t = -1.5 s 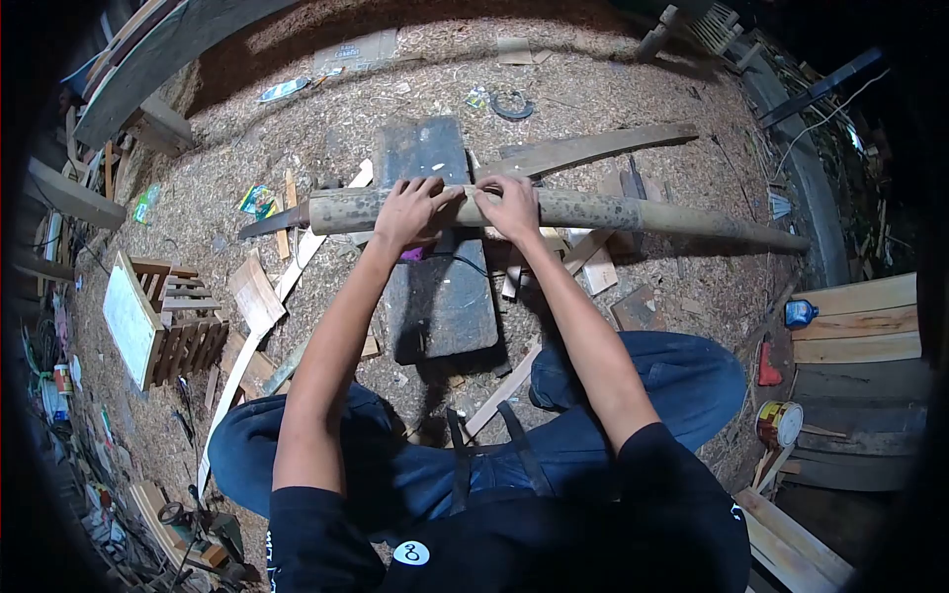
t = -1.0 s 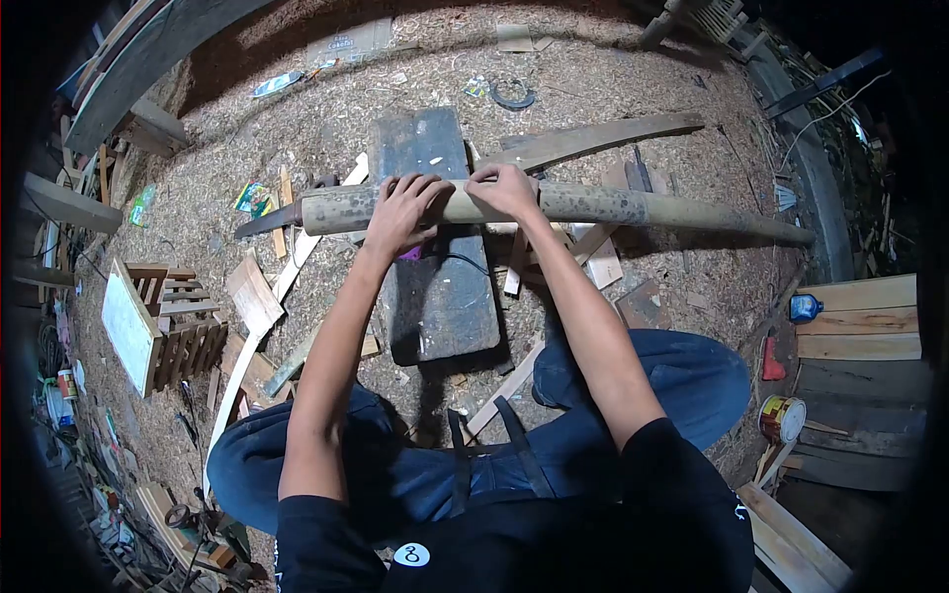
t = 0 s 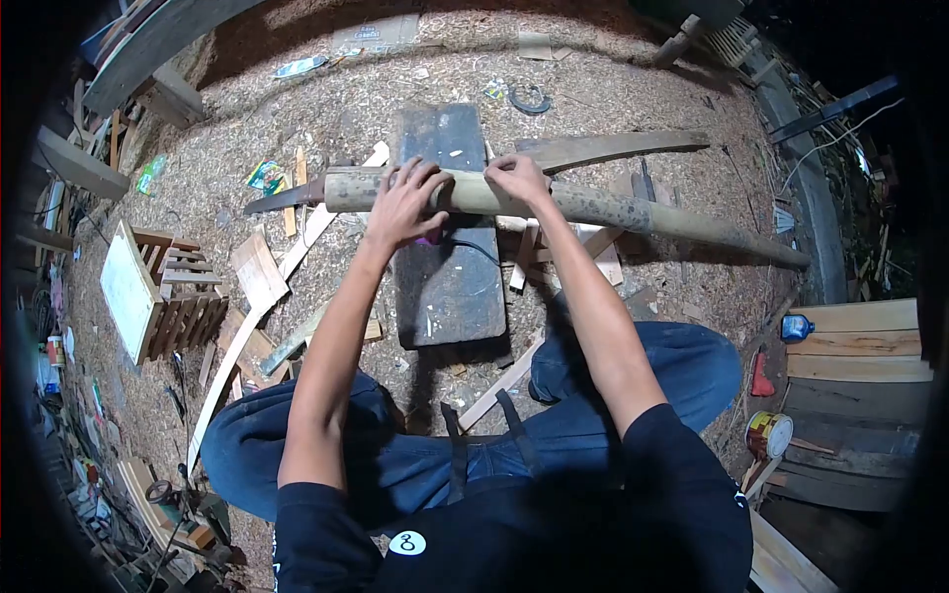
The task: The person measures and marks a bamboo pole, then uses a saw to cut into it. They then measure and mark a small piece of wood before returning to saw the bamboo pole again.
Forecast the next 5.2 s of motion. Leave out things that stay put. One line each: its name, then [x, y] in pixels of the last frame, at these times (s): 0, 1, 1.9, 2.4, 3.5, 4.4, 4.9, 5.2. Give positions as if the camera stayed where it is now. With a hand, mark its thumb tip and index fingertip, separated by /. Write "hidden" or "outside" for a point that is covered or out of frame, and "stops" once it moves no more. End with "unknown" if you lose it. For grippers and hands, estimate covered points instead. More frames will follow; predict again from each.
hand saw with wooden handle: [300, 194] [293, 195] [343, 110] [511, 183] [494, 200] [466, 156] [438, 148] [440, 147]
pink tape measure: [430, 239] [430, 239] [430, 239] [430, 239] [430, 239] [426, 231] [427, 183] [421, 147]
left hand: [442, 214]/[446, 173] [265, 242]/[260, 236] [312, 124]/[308, 98] [480, 184]/[467, 166] [485, 184]/[458, 168] [438, 242]/[403, 213] [445, 195]/[416, 166] [445, 149]/[410, 133]
right hand: [483, 173]/[491, 171] [309, 194]/[315, 183] [353, 129]/[378, 109] [529, 220]/[549, 218] [489, 241]/[501, 245] [455, 207]/[479, 195] [484, 160]/[486, 148] [455, 149]/[461, 139]

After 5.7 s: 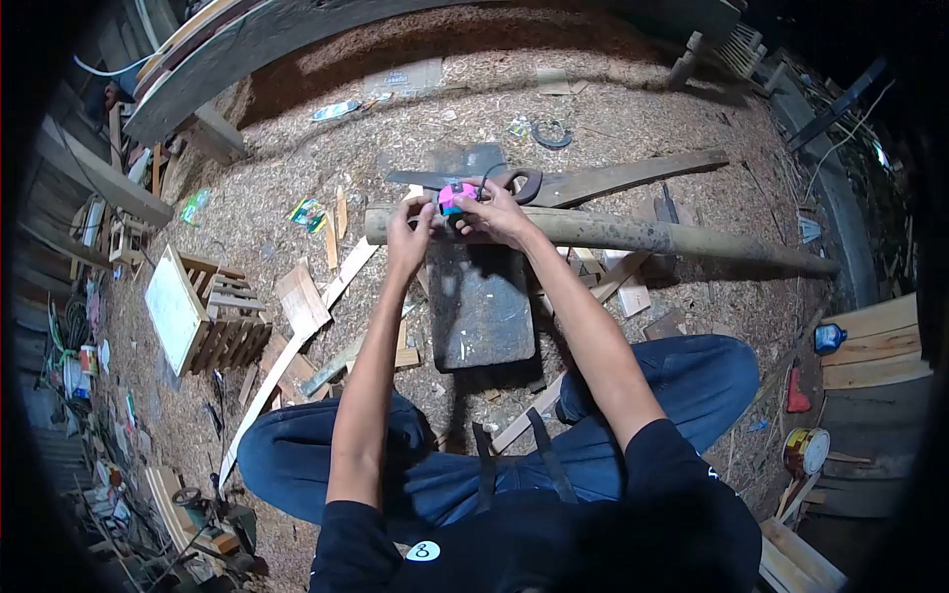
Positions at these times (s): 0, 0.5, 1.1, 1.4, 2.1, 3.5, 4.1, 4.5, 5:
pink tape measure: [457, 199] [432, 213] [421, 210] [424, 210] [525, 215] stops
left hand: [430, 205]/[429, 201] [407, 230]/[408, 226] [352, 207]/[363, 218] [364, 212]/[357, 222] [370, 210]/[361, 213] [490, 236]/[496, 214] [515, 228]/[509, 210] [514, 222]/[508, 210] [489, 218]/[486, 202]
right hand: [455, 201]/[459, 182] [420, 220]/[431, 193] [423, 223]/[415, 194] [428, 220]/[418, 193] [527, 223]/[522, 197] stops

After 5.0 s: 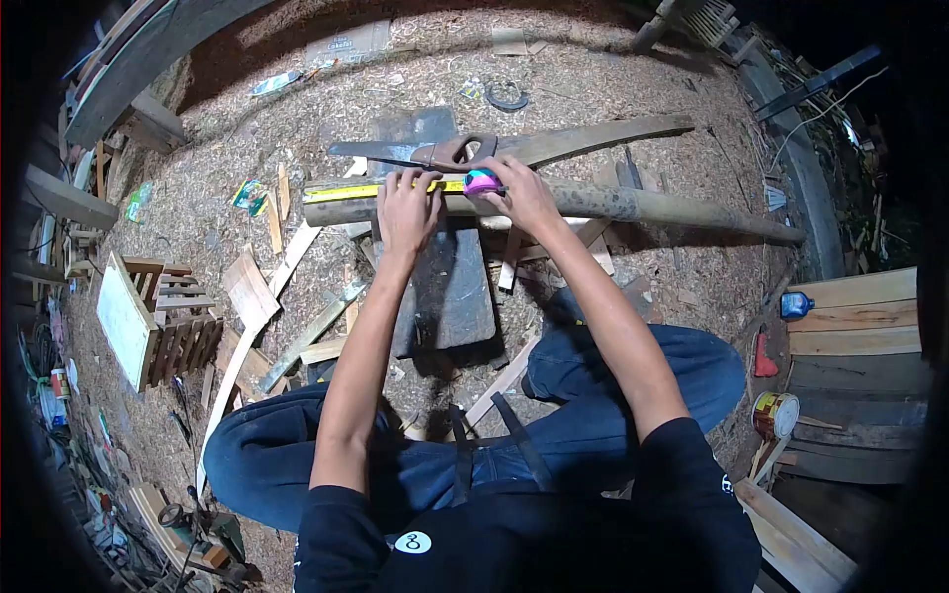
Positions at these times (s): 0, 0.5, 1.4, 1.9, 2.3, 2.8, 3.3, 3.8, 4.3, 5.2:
hand saw with wooden handle: [415, 154] [415, 154] [415, 154] [415, 154] [415, 154] [414, 152] [447, 116] [494, 188] [499, 199] [503, 204]
pink tape measure: [480, 182] [480, 188] [443, 207] [374, 263] [414, 263] stops
left hand: [438, 191]/[435, 174] [438, 211]/[448, 186] [417, 219]/[424, 196] [340, 255]/[334, 235] [377, 237]/[371, 215] [438, 215]/[416, 166] [448, 217]/[422, 169] [473, 188]/[435, 166] [482, 189]/[441, 179] [473, 217]/[451, 173]
right hand: [488, 195]/[478, 165] [488, 202]/[476, 173] [447, 220]/[449, 194] [375, 276]/[376, 247] [426, 233]/[441, 223] [481, 159]/[463, 160] [477, 150]/[485, 135] [501, 242]/[512, 245] [498, 259]/[512, 257] [502, 263]/[514, 262]

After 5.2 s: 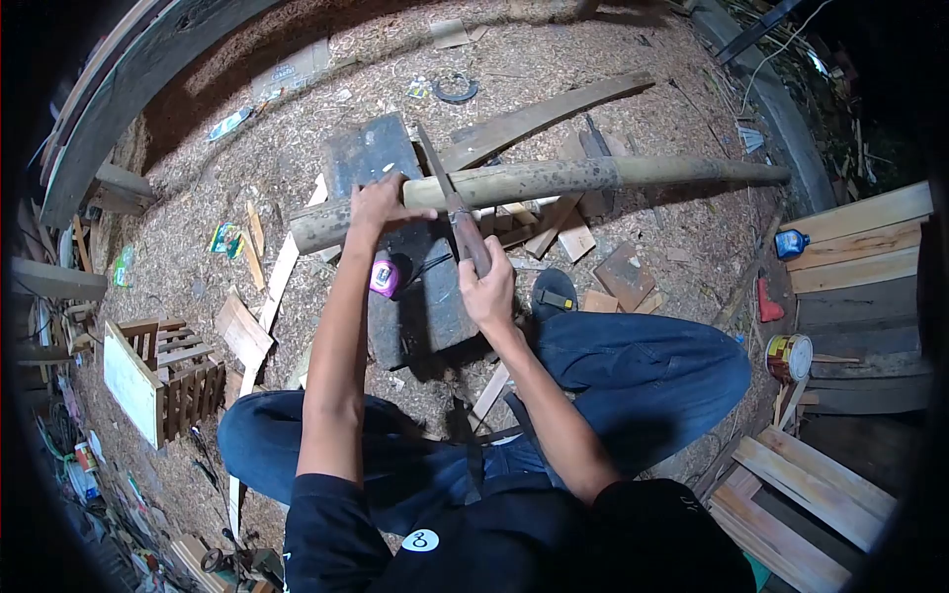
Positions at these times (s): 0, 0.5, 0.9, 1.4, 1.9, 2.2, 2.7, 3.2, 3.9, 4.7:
hand saw with wooden handle: [454, 202] [447, 203] [448, 207] [449, 206] [450, 199] [454, 210] [454, 223] [450, 218] stops
left hand: [433, 219]/[405, 180] [432, 226]/[401, 185] [433, 226]/[402, 183] [436, 187]/[398, 183] [437, 186]/[402, 184] [439, 188]/[403, 188] [438, 189]/[403, 184] [437, 190]/[404, 181] [437, 190]/[406, 184] [431, 228]/[411, 178]
right hand: [464, 261]/[476, 257] [459, 259]/[473, 259] [462, 266]/[473, 262] [459, 267]/[471, 259] [461, 267]/[473, 239] [463, 274]/[472, 265] [464, 291]/[472, 280] [462, 282]/[471, 268] [459, 281]/[467, 265] [465, 276]/[475, 263]

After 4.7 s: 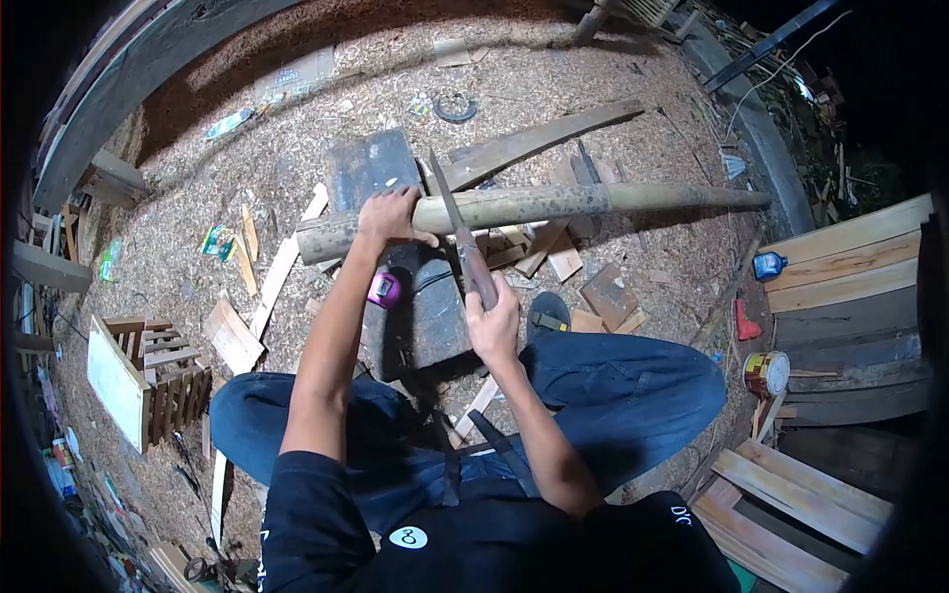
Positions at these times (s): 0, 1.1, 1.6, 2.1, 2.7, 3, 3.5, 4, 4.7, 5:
hand saw with wooden handle: [463, 234] [458, 226] [463, 246] [452, 214] [458, 249] [453, 212] [457, 243] [460, 243] [462, 242] [452, 216]
left hand: [435, 245]/[417, 195] [427, 245]/[414, 201] [427, 241]/[412, 199] [428, 243]/[414, 201] [428, 241]/[412, 198] [430, 243]/[415, 197] [427, 243]/[413, 197] [418, 243]/[412, 199] stops
right hand: [472, 292]/[481, 280] [468, 271]/[472, 271] [476, 296]/[473, 299] [457, 252]/[458, 270] [460, 295]/[460, 296] [455, 254]/[458, 267] [462, 288]/[462, 280] [463, 299]/[463, 306] [467, 301]/[467, 313] [451, 261]/[452, 272]

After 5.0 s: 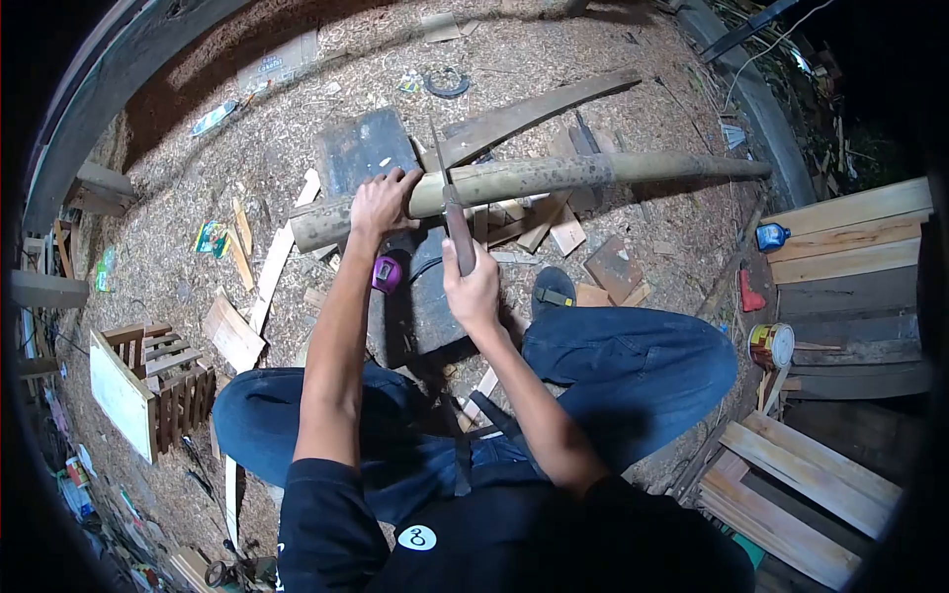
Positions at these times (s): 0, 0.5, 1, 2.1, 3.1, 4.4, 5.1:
hand saw with wooden handle: [451, 194] [463, 228] [463, 204] [467, 219] [463, 192] [483, 235] [493, 248]
left hand: [412, 225]/[417, 169] [414, 228]/[417, 169] [415, 223]/[408, 176] [418, 218]/[406, 175] [426, 233]/[413, 189] stops
right hand: [452, 242]/[454, 253] [468, 284]/[470, 293] [474, 260]/[473, 265] [480, 285]/[480, 294] [469, 234]/[469, 246] [495, 293]/[498, 295] [506, 305]/[504, 301]

